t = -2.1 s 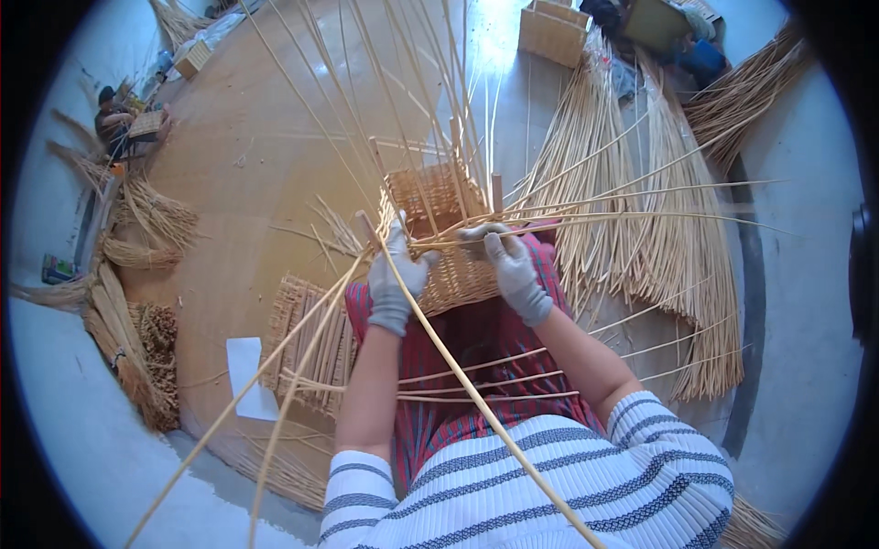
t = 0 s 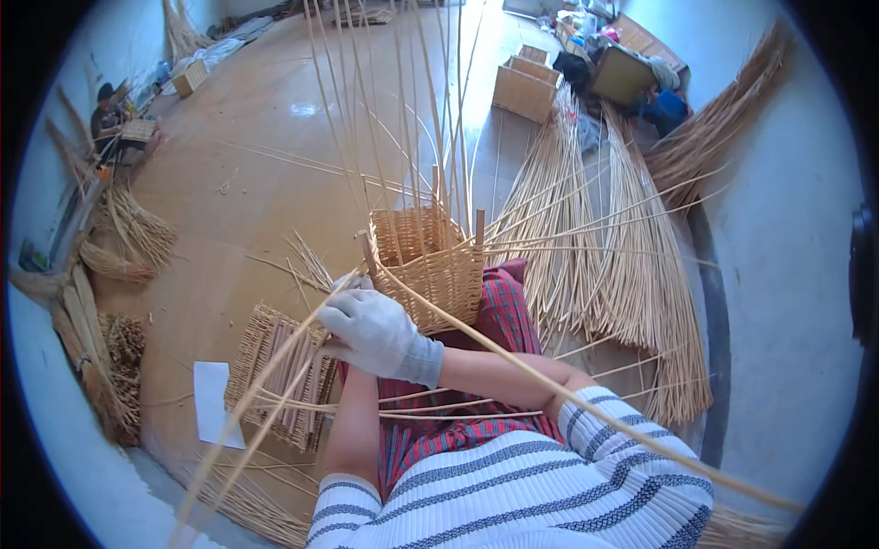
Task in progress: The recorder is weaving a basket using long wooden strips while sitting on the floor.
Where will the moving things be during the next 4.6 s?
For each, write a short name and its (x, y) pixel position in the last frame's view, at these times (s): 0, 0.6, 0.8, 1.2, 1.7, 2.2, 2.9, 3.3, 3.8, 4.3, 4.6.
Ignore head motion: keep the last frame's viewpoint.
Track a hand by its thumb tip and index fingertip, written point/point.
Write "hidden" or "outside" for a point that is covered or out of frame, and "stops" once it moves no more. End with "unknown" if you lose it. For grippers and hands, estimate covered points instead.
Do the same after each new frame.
left hand: (279, 343)/(263, 321) (371, 264)/(356, 255) (381, 273)/(370, 256) (376, 301)/(371, 270) (391, 291)/(379, 273) (401, 283)/(379, 273) (386, 273)/(370, 267) (434, 252)/(431, 263) (437, 242)/(427, 243) (387, 277)/(374, 262) (387, 286)/(371, 271)
right hand: (324, 344)/(323, 321) (330, 267)/(333, 251) (396, 286)/(389, 281) (411, 369)/(415, 364) (458, 262)/(459, 255) (448, 303)/(442, 293) (478, 248)/(480, 241) (482, 228)/(486, 214) (511, 238)/(503, 235) (429, 361)/(421, 340) (447, 310)/(457, 301)

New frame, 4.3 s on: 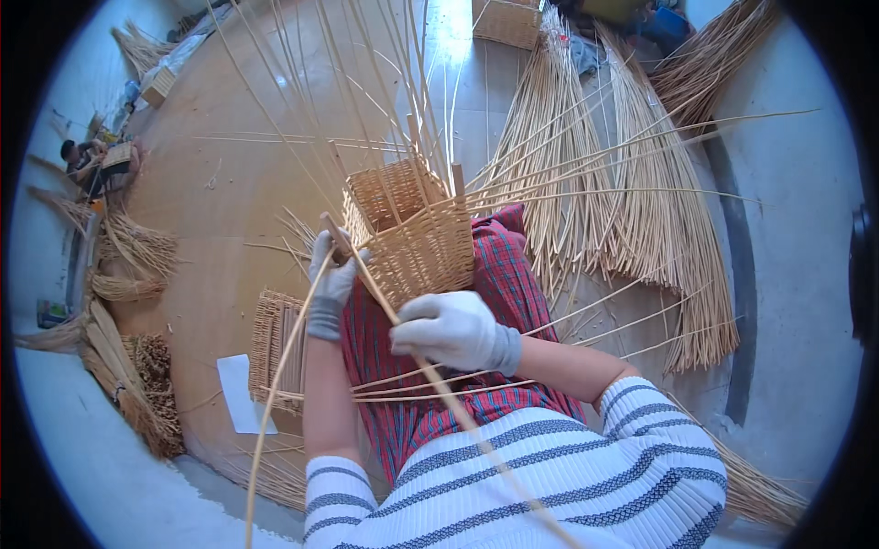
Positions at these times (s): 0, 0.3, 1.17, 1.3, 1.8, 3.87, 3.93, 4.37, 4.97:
partly woven wicker basket: (411, 236) (400, 238) (399, 238) (400, 237) (392, 242) (394, 239) (394, 244) (409, 235) (396, 240)
left hand: (365, 252)/(349, 240) (368, 262)/(348, 249) (363, 272)/(351, 260) (370, 235)/(361, 226) (363, 239)/(363, 246) (469, 212)/(454, 180) (422, 248)/(408, 228) (355, 258)/(315, 229) (357, 255)/(347, 245)
right hand: (409, 349)/(394, 329) (423, 288)/(430, 277) (458, 197)/(468, 192) (454, 197)/(463, 191) (431, 184)/(427, 163) (433, 196)/(444, 183) (431, 199)/(442, 185) (337, 365)/(325, 359) (385, 200)/(375, 195)

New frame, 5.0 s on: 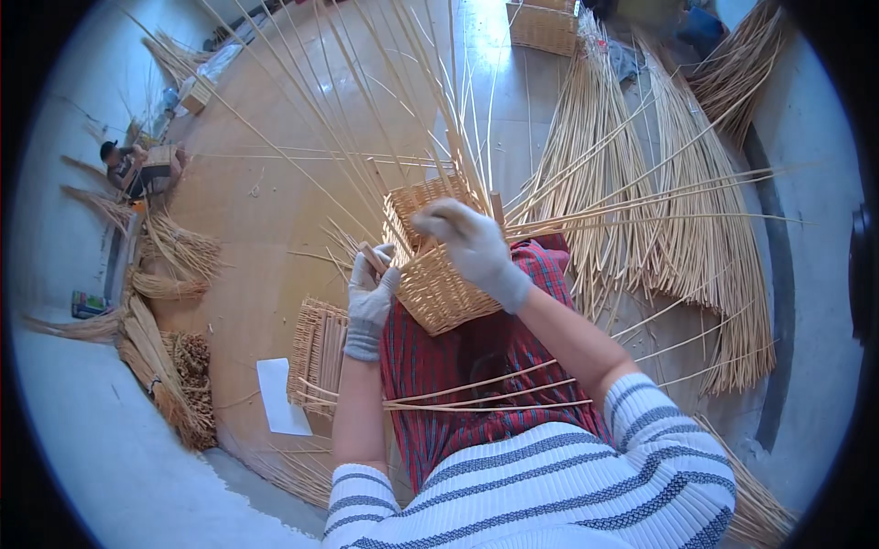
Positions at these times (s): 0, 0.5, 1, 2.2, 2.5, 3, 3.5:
left hand: (402, 270)/(392, 259) (411, 260)/(397, 250) (380, 235)/(380, 234) (446, 215)/(443, 233) (460, 211)/(458, 231) (439, 235)/(432, 220) (343, 263)/(374, 240)
right hand: (429, 218)/(420, 213) (475, 233)/(468, 221) (527, 212)/(531, 207) (481, 157)/(498, 114) (496, 156)/(488, 124) (555, 204)/(544, 195) (463, 260)/(468, 229)

